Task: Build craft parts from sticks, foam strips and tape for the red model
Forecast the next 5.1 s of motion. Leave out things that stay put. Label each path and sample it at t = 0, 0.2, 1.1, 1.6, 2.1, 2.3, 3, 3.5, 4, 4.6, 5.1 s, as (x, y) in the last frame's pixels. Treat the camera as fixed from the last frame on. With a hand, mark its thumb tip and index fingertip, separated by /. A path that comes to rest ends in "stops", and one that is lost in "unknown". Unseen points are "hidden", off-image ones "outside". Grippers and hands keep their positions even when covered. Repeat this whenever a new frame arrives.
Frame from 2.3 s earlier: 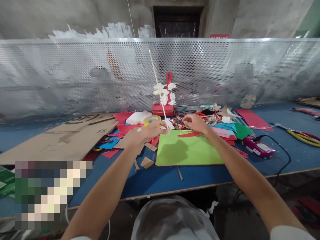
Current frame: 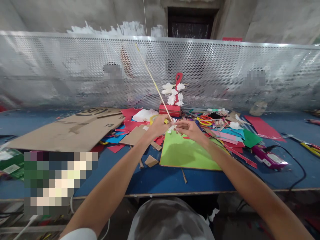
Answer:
long thin wooden stick with yellow tape: (156, 87) (153, 90) (163, 80) (162, 83) (161, 83) (161, 83) (159, 85) (159, 83) (157, 81) (148, 72) (137, 67)
left hand: (175, 122)/(173, 124) (175, 122)/(173, 123) (175, 120)/(173, 121) (176, 120)/(173, 122) (176, 120)/(173, 122) (176, 120)/(173, 122) (174, 117)/(172, 121) (172, 115)/(171, 119) stops
right hand: (175, 130)/(174, 126) (175, 130)/(174, 125) (177, 127)/(176, 123) (177, 127)/(177, 122) (177, 127)/(179, 120) (177, 127)/(180, 120) (177, 126)/(177, 123) (177, 126)/(178, 122) (177, 126)/(180, 121) (177, 124)/(178, 118) (179, 122)/(179, 119)

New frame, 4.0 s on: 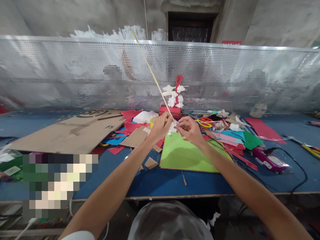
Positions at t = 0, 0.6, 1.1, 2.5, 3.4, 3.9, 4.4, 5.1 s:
long thin wooden stick with yellow tape: (158, 84) (148, 75) (137, 71) (159, 86) (163, 88) (164, 88) (157, 90) (156, 93)
left hand: (171, 117)/(170, 121) (170, 115)/(169, 120) (171, 115)/(171, 120) (178, 121)/(177, 126) (180, 122)/(179, 126) (182, 123)/(181, 128) (177, 120)/(176, 125) (175, 119)/(174, 124)
right hand: (177, 128)/(179, 123) (177, 126)/(178, 120) (178, 124)/(179, 121) (179, 122)/(180, 124) (181, 118)/(179, 119) (183, 118)/(182, 122) (189, 119)/(192, 114) (191, 118)/(188, 117)

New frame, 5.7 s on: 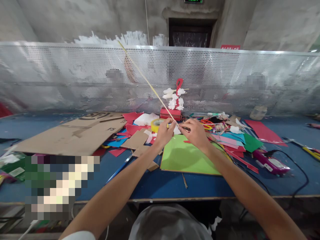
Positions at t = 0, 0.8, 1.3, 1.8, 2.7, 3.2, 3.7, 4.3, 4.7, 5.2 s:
long thin wooden stick with yellow tape: (153, 89) (160, 83) (164, 102) (168, 99) (174, 93) (179, 87) (187, 119) (194, 111) (230, 108) (222, 113)
left hand: (176, 121)/(175, 126) (182, 129)/(180, 128) (181, 130)/(178, 131) (180, 130)/(176, 132) (179, 129)/(178, 126) (179, 124)/(178, 128) (179, 127)/(178, 129) (166, 118)/(165, 119) (173, 122)/(174, 126) (176, 125)/(178, 129)
right hand: (179, 128)/(178, 127) (180, 132)/(182, 133) (179, 133)/(181, 134) (179, 131)/(181, 132) (179, 130)/(180, 131) (178, 131)/(178, 132) (180, 127)/(181, 129) (180, 129)/(180, 130) (189, 119)/(189, 119) (188, 121)/(188, 122)

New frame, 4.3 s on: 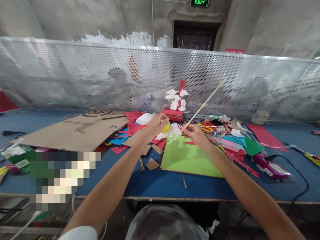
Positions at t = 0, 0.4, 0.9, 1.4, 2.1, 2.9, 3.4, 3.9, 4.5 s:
long thin wooden stick with yellow tape: (197, 112) (232, 111) (225, 115) (226, 115) (228, 116) (232, 118) (230, 118) (229, 116) (216, 112)
left hand: (168, 118)/(167, 119) (175, 122)/(176, 126) (178, 126)/(179, 129) (182, 127)/(180, 128) (181, 130)/(179, 132) (182, 130)/(181, 130) (183, 128)/(181, 131) (182, 131)/(179, 131) (181, 133)/(178, 133)
right hand: (182, 130)/(182, 130) (192, 120)/(192, 120) (190, 122)/(190, 123) (186, 124)/(186, 125) (184, 127)/(185, 127) (183, 127)/(186, 127) (184, 128)/(185, 129) (182, 128)/(184, 129) (183, 129)/(188, 127)

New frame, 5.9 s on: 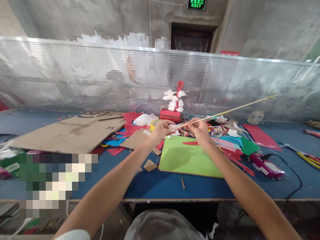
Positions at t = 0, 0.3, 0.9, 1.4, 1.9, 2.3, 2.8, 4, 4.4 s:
long thin wooden stick with yellow tape: (222, 113) (222, 112) (220, 113) (220, 112) (220, 110) (218, 111) (212, 114) (206, 111) (204, 112)
left hand: (178, 129)/(174, 125) (176, 130)/(174, 124) (178, 129)/(176, 123) (180, 129)/(179, 130) (180, 129)/(179, 133) (181, 131)/(177, 133) (180, 131)/(179, 128) (182, 131)/(176, 133) (182, 132)/(180, 133)
right hand: (187, 123)/(190, 123) (186, 123)/(190, 122) (187, 122)/(191, 122) (182, 126)/(185, 126) (181, 127)/(185, 126) (180, 128)/(184, 127) (181, 128)/(184, 127) (181, 129)/(185, 125) (183, 128)/(186, 124)

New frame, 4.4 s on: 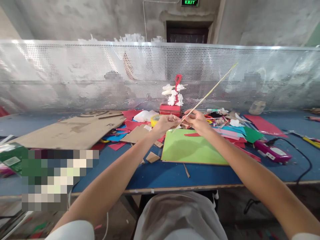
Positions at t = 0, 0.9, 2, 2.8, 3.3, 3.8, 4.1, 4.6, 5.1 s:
long thin wooden stick with yellow tape: (204, 99) (205, 90) (194, 88) (201, 95) (202, 101) (206, 97) (204, 96) (202, 96) (200, 86)
left hand: (183, 121)/(181, 123) (183, 121)/(180, 122) (182, 124)/(180, 118) (182, 120)/(176, 114) (181, 120)/(178, 115) (179, 120)/(178, 118) (180, 120)/(179, 118) (181, 121)/(179, 117) (183, 127)/(180, 122)
right hand: (184, 117)/(186, 114) (182, 119)/(183, 116) (184, 118)/(185, 115) (182, 119)/(183, 116) (181, 121)/(182, 116) (179, 122)/(182, 117) (181, 121)/(183, 116) (181, 119)/(184, 118) (180, 122)/(181, 121)

